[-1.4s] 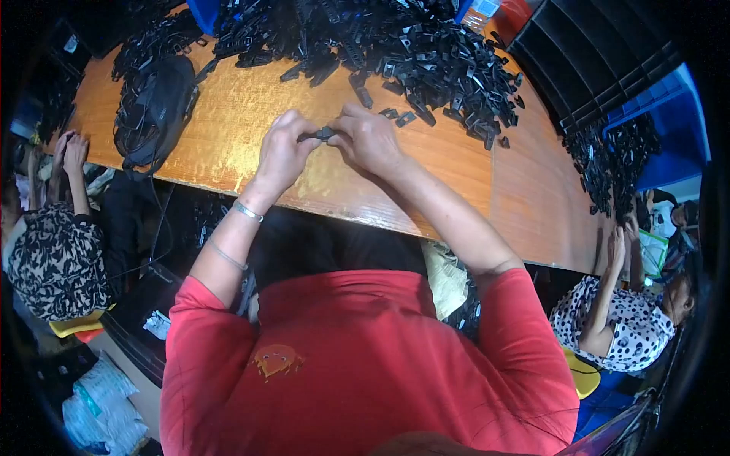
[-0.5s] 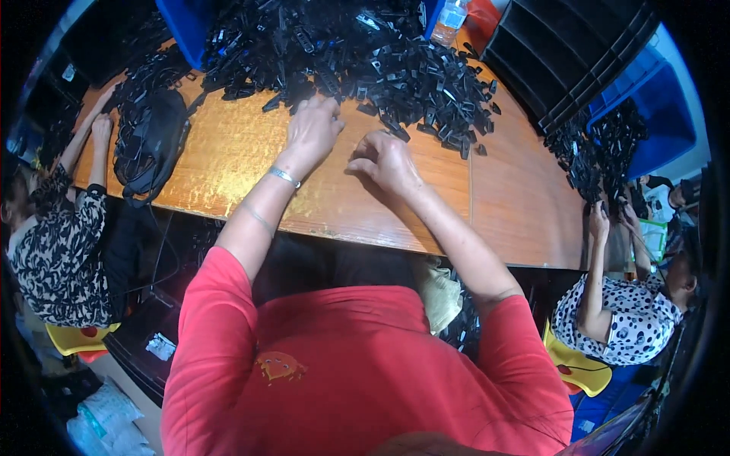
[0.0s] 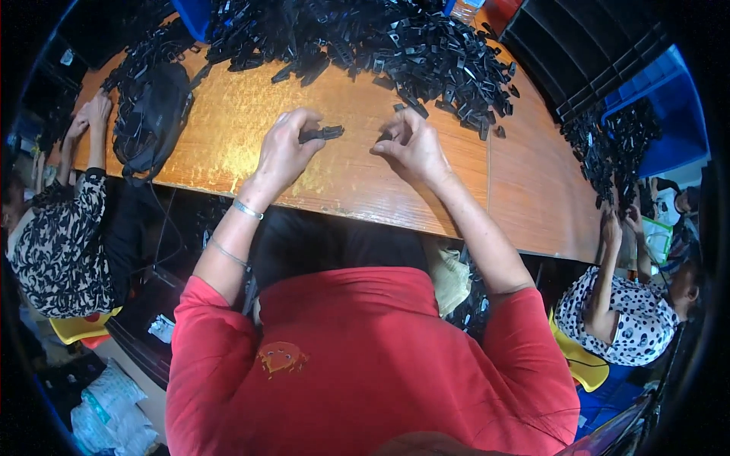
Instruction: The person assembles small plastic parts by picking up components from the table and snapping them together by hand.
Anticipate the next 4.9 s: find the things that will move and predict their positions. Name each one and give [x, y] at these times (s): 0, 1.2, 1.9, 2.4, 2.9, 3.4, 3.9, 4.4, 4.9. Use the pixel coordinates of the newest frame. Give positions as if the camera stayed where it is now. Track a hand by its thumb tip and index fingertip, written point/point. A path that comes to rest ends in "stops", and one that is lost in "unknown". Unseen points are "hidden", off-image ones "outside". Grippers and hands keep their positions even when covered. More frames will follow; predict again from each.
small black clip cap: [384, 137] [324, 129] hidden hidden hidden hidden hidden hidden hidden
long black clip body: hidden hidden hidden [321, 78] [314, 122] [310, 120] hidden hidden hidden
small black clip cap: hidden [401, 112] [398, 108] [369, 111] [336, 116] [322, 118] hidden hidden hidden
long black clip body: hidden hidden hidden hidden hidden hidden hidden [319, 71] [338, 94]
left hand: [319, 143]/[316, 124] [315, 137]/[308, 130] [259, 138]/[257, 127] [313, 86]/[308, 76] [311, 129]/[309, 119] [313, 124]/[309, 116] [212, 182]/[214, 171] [264, 160]/[264, 150] [327, 96]/[336, 85]
right hand: [373, 147]/[388, 137] [325, 137]/[328, 127] [398, 116]/[401, 105] [402, 137]/[400, 133] [340, 124]/[343, 111] [324, 123]/[326, 113] [345, 78]/[351, 65] [352, 106]/[346, 88] [368, 123]/[360, 112]

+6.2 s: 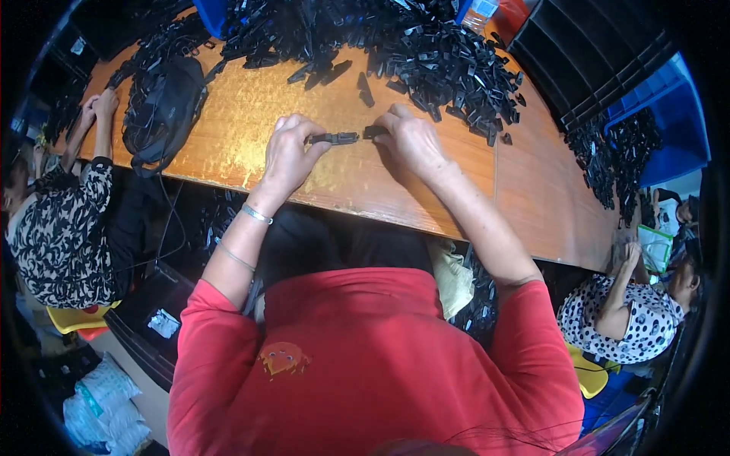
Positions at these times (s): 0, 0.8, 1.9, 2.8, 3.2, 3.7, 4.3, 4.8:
long black clip body: [335, 138] [319, 150] hidden hidden hidden hidden hidden hidden
small black clip cap: [374, 132] [336, 148] hidden hidden hidden hidden hidden hidden
long black clip body: [365, 89] [365, 89] [362, 107] [342, 120] [322, 144] hidden hidden hidden
small black clip cap: hidden hidden [401, 128] [361, 117] [338, 144] hidden hidden hidden
long black clip body: [335, 73] [335, 73] [335, 73] [335, 73] [335, 73] [335, 73] [350, 85] [348, 107]
small black clip cap: hidden hidden hidden hidden hidden hidden [385, 110] [388, 128]
left hand: [324, 147]/[320, 136] [315, 157]/[310, 149] [357, 114]/[359, 101] [335, 126]/[333, 118] [314, 152]/[309, 146] [306, 102]/[308, 89] [342, 92]/[339, 88] [343, 114]/[352, 109]
right hand: [381, 140]/[382, 131] [345, 151]/[345, 141] [399, 139]/[399, 124] [367, 121]/[367, 113] [344, 148]/[349, 139] [399, 87]/[399, 85] [380, 114]/[387, 105] [396, 132]/[395, 126]

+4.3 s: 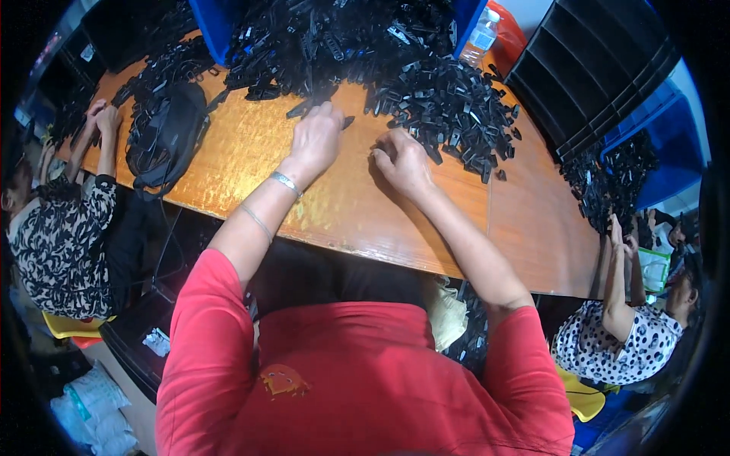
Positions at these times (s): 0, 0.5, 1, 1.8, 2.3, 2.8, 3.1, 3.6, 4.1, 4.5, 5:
long black clip body: [346, 122] [343, 145] [341, 172] [330, 169] [253, 217] hidden hidden hidden hidden hidden hidden
small black clip cap: [380, 148] [383, 167] [379, 173] [343, 168] [267, 212] hidden hidden hidden hidden hidden hidden
long black clip body: hidden hidden hidden hidden hidden [313, 112] [312, 107] [326, 149] [318, 166] [320, 162] [256, 214]
small black clip cap: hidden hidden hidden hidden hidden hidden [378, 167] [384, 174] [339, 160] [337, 157] [269, 214]
left hand: [338, 129]/[335, 125] [338, 153]/[347, 148] [328, 176]/[327, 164] [330, 176]/[326, 168] [245, 225]/[240, 218] [261, 157]/[258, 143] [308, 120]/[303, 114] [315, 156]/[312, 154] [314, 173]/[314, 162] [315, 169]/[313, 160] [241, 219]/[241, 210]
right hand: [375, 152]/[382, 143] [390, 171]/[389, 165] [385, 180]/[386, 173] [346, 173]/[346, 167] [419, 155]/[425, 143] [390, 154]/[392, 146] [383, 171]/[384, 164] [386, 184]/[384, 173] [343, 167]/[345, 154] [344, 159]/[342, 150] [321, 199]/[322, 190]

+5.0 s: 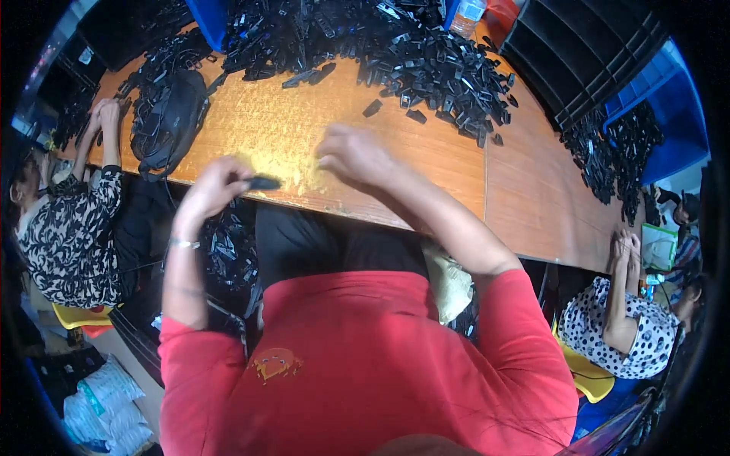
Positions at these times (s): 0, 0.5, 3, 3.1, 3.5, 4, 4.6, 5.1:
long black clip body: hidden hidden hidden hidden [339, 131] [330, 138] [235, 198] hidden
small black clip cap: hidden hidden [404, 132] [405, 132] [389, 138] [350, 133] [244, 192] hidden
left hand: [244, 189]/[244, 180] [298, 85]/[295, 73] [327, 81]/[332, 75] [326, 83]/[330, 78] [333, 134]/[331, 125] [322, 145]/[316, 137] [227, 207]/[223, 194] [234, 190]/[234, 184]
right hand: [320, 166]/[322, 157] [367, 112]/[371, 110] [415, 143]/[409, 132] [415, 143]/[410, 133] [390, 144]/[392, 137] [352, 138]/[352, 128] [352, 93]/[362, 88] [361, 94]/[363, 80]

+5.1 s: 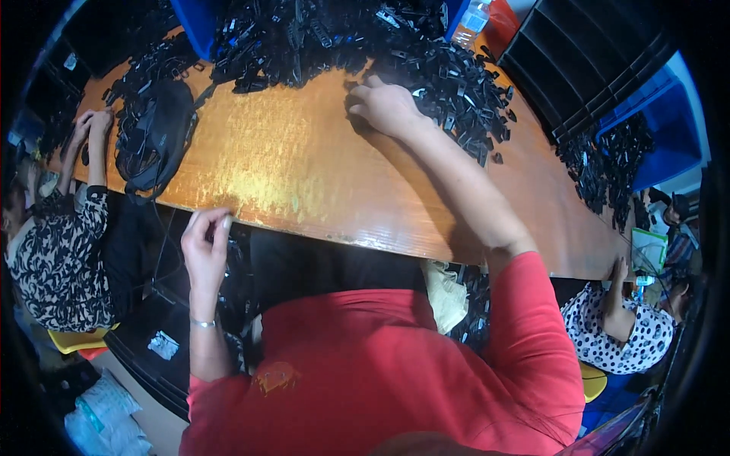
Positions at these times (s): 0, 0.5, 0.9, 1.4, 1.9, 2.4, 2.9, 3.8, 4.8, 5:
long black clip body: hidden [352, 138] [342, 144] [343, 151] [332, 173] [324, 173] [238, 231] hidden hidden hidden
small black clip cap: hidden hidden [377, 158] [381, 167] [356, 168] [343, 170] [250, 227] hidden hidden hidden
left hand: [228, 219]/[227, 213] [339, 133]/[345, 120] [336, 157]/[330, 150] [331, 171]/[344, 160] [321, 178]/[319, 168] [323, 178]/[317, 169] [234, 220]/[237, 210] [347, 119]/[346, 101] [318, 149]/[319, 137] [324, 148]/[323, 138]
right hand: [357, 110]/[359, 94] [392, 123]/[397, 114] [380, 160]/[382, 153] [390, 173]/[389, 166] [360, 174]/[362, 161] [348, 177]/[349, 163] [363, 165]/[366, 154] [380, 155]/[381, 154] [355, 146]/[352, 132] [348, 148]/[346, 137]

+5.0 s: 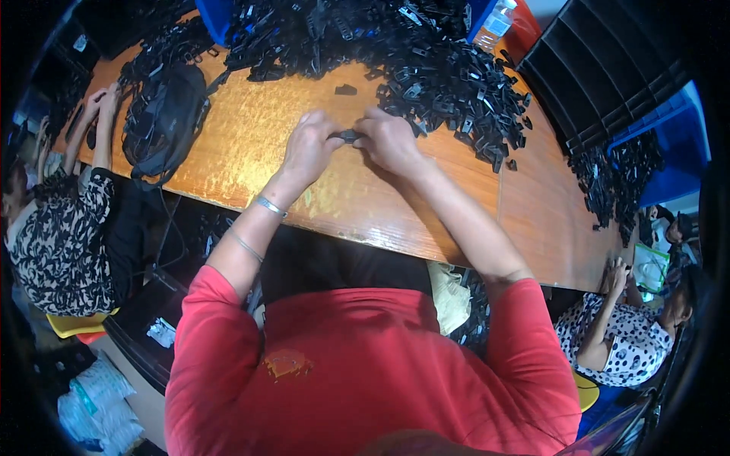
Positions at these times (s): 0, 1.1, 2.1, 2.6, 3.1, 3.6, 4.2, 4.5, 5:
bunch of black plastic parts: [279, 51] [262, 50] [301, 81] stops
bunch of black plastic parts: hidden hidden hidden outside [281, 6] [310, 39] [291, 75] stops
bunch of black plastic parts: hidden hidden hidden hidden hidden outside outside [297, 5] [306, 26]
left hand: [337, 142]/[336, 132] [251, 63]/[243, 45] [257, 70]/[241, 60] [259, 32]/[254, 21] [278, 3]/[262, 3] [310, 32]/[307, 26] outside outside [308, 20]/[305, 6]
right hand: [361, 144]/[359, 132] [348, 123]/[348, 118] [347, 117]/[347, 110] [349, 118]/[350, 109] [346, 120]/[346, 112] stops

